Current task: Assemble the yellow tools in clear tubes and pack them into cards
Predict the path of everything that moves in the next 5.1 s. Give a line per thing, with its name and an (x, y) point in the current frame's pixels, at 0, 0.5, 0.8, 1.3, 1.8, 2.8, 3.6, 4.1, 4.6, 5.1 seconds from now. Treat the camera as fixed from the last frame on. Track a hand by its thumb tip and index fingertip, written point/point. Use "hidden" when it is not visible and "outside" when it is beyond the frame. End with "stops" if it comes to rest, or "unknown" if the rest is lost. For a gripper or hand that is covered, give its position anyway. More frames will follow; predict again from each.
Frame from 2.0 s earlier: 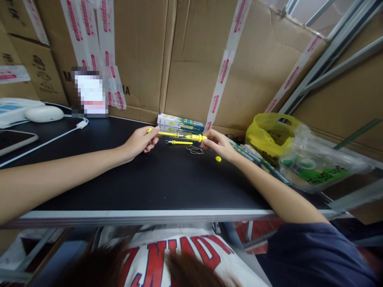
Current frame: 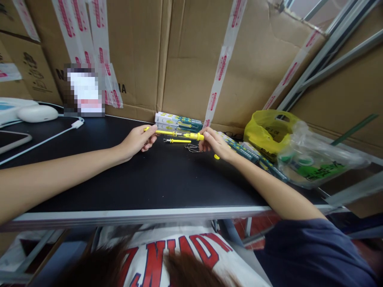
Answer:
right hand: (203, 133)/(201, 139) (201, 134)/(203, 149) (204, 133)/(202, 143) (202, 134)/(204, 149) (200, 137)/(203, 140) (195, 144)/(199, 135) (196, 144)/(201, 137) (197, 141)/(200, 134) stops

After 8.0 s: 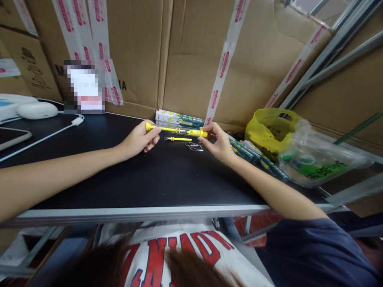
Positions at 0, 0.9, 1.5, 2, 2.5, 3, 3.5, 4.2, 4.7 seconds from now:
left hand: (163, 128)/(156, 130) (164, 129)/(156, 130) (164, 130)/(157, 131) (164, 137)/(159, 133) (164, 134)/(159, 134) (163, 132)/(159, 128) (162, 129)/(157, 129) stops

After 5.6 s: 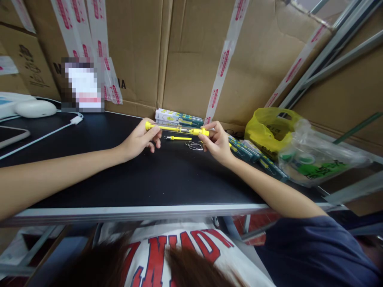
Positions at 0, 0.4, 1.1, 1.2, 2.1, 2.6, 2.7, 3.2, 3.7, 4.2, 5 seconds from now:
yellow spring scale in clear tube: (178, 129) (178, 129) (178, 131) (178, 131) (177, 132) (175, 127) (171, 125) (165, 129) (154, 136) (135, 111) (148, 134)
left hand: (162, 128)/(156, 127) (163, 127)/(157, 128) (165, 130)/(158, 133) (165, 130)/(158, 133) (165, 131)/(158, 132) (170, 136)/(168, 138) (171, 134)/(170, 138) (170, 132)/(167, 132) (166, 126)/(166, 122) (144, 101)/(140, 91) (160, 122)/(160, 119)
right hand: (200, 136)/(204, 131) (200, 134)/(205, 131) (199, 136)/(204, 133) (198, 137)/(205, 134) (199, 136)/(204, 133) (192, 114)/(195, 111) (186, 110)/(188, 107) (184, 103)/(175, 104) (176, 114)/(168, 114) (194, 121)/(192, 119) (198, 147)/(195, 147)

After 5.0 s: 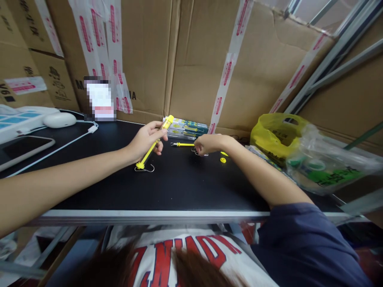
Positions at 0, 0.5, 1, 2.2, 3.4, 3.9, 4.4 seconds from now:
yellow spring scale in clear tube: (156, 142) (157, 146) (164, 158) (166, 166) (169, 164) (172, 161) (171, 160)
metal wire hanging ring: (200, 152) (199, 147) (189, 144) (189, 151) (193, 139) (195, 135) (197, 136)
left hand: (167, 130)/(167, 127) (172, 135)/(170, 132) (182, 146)/(180, 143) (193, 149)/(185, 155) (187, 141)/(186, 154) (187, 135)/(188, 155) (189, 133)/(189, 156)
right hand: (203, 153)/(200, 154) (203, 144)/(202, 143) (193, 146)/(191, 148) (191, 149)/(190, 152) (185, 146)/(192, 146) (187, 143)/(196, 142) (188, 144)/(197, 142)

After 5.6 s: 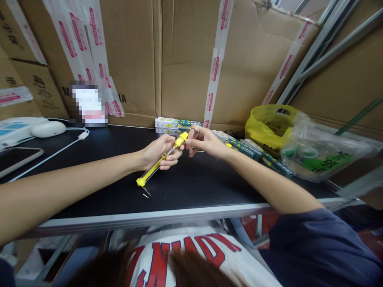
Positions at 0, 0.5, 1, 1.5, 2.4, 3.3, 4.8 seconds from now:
yellow spring scale in clear tube: (164, 157) (166, 154) (181, 137) (191, 134) (195, 133) (207, 126) (183, 138)
metal wire hanging ring: (192, 133) (187, 143) hidden hidden hidden hidden hidden
left hand: (177, 139)/(180, 150) (182, 138)/(178, 144) (183, 138)/(184, 147) (188, 148)/(186, 149) (190, 156)/(188, 149) (191, 158)/(187, 149) (182, 149)/(185, 135)
right hand: (184, 142)/(191, 139) (183, 141)/(185, 142) (193, 125)/(192, 126) (194, 121)/(188, 126) (203, 114)/(196, 122) (223, 99)/(208, 111) (185, 135)/(187, 136)

